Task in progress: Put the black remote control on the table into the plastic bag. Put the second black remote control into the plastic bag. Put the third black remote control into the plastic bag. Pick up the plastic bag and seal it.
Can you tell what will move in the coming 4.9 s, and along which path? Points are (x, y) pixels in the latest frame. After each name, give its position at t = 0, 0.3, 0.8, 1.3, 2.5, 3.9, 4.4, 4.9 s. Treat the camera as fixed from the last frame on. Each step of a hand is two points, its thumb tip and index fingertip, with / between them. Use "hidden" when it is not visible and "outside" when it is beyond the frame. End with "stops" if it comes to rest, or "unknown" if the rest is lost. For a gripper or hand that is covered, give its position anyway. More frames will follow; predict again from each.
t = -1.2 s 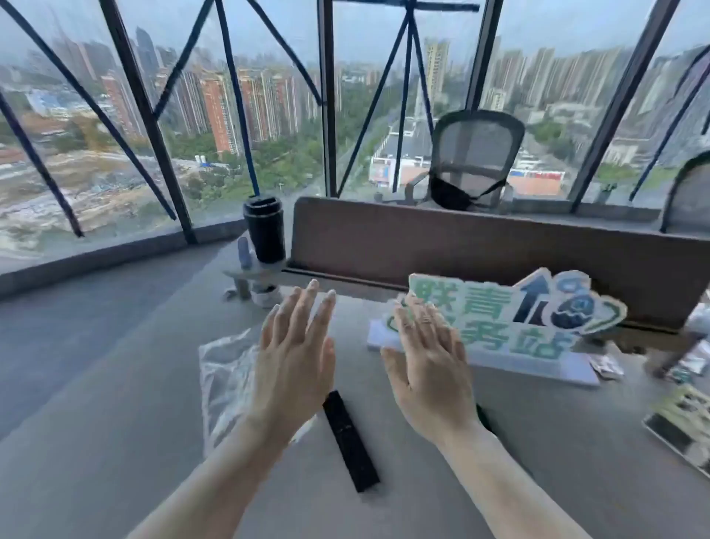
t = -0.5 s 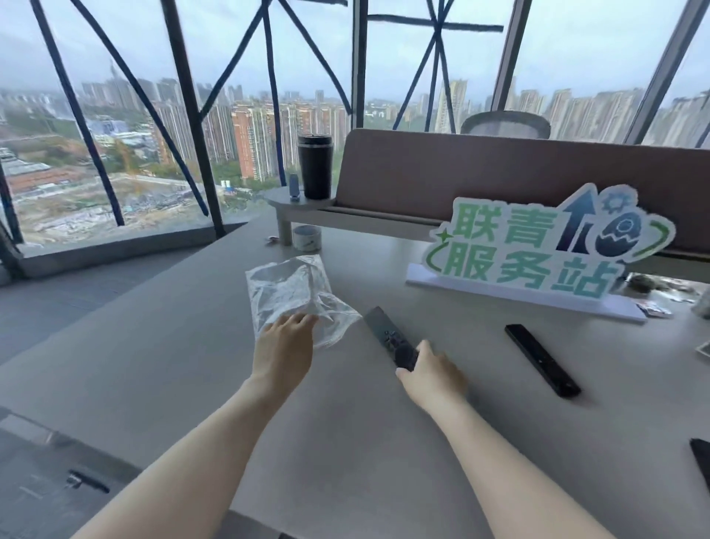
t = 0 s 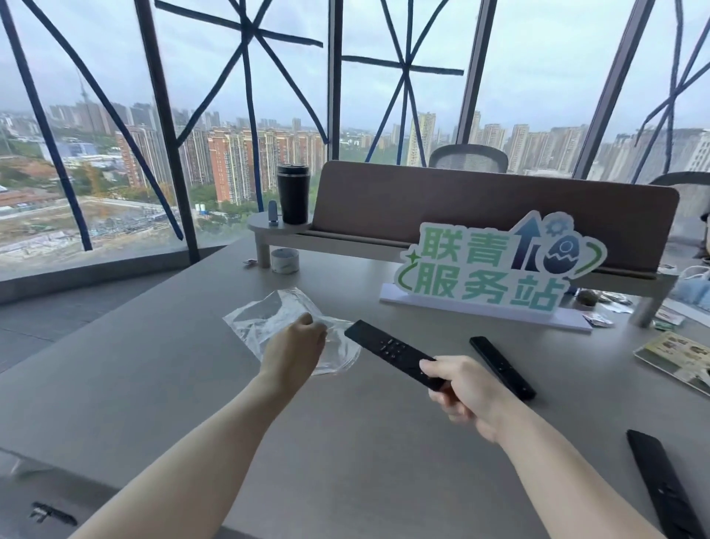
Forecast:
clear plastic zip bag: (288, 330) (358, 335) (392, 368) (399, 370) (421, 397) (508, 356) (565, 415) (614, 421)
black remote control: (664, 487) (664, 487) (664, 487) hidden (611, 476) hidden hidden hidden
left hand: (319, 333)/(313, 347) (374, 323)/(372, 337) (408, 345)/(409, 353) (419, 331)/(422, 338) (455, 376)/(456, 375) (404, 246)/(413, 233) (427, 302)/(435, 305) (533, 281)/(536, 282)
right hand: (422, 368)/(436, 379) (404, 351)/(407, 366) (523, 373)/(533, 389) (564, 387)/(561, 402) (606, 469)/(608, 492) (583, 246)/(562, 229) (619, 286)/(607, 287) (559, 286)/(561, 293)

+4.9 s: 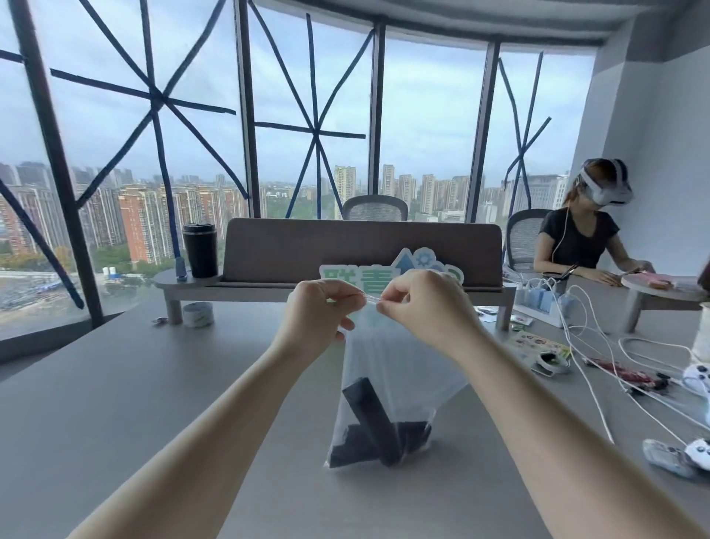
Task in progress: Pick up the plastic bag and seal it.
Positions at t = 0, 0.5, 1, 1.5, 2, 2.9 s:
clear plastic zip bag: (390, 380) (384, 371) (371, 383) (332, 359) (294, 345) (199, 354)
left hand: (362, 299)/(365, 300) (356, 294)/(360, 301) (348, 287)/(347, 296) (285, 265)/(291, 269) (223, 260)/(236, 251) (139, 348)/(143, 348)
right hand: (376, 300)/(381, 306) (369, 297)/(374, 303) (359, 285)/(363, 294) (394, 287)/(399, 298) (379, 264)/(392, 280) (246, 349)/(248, 362)

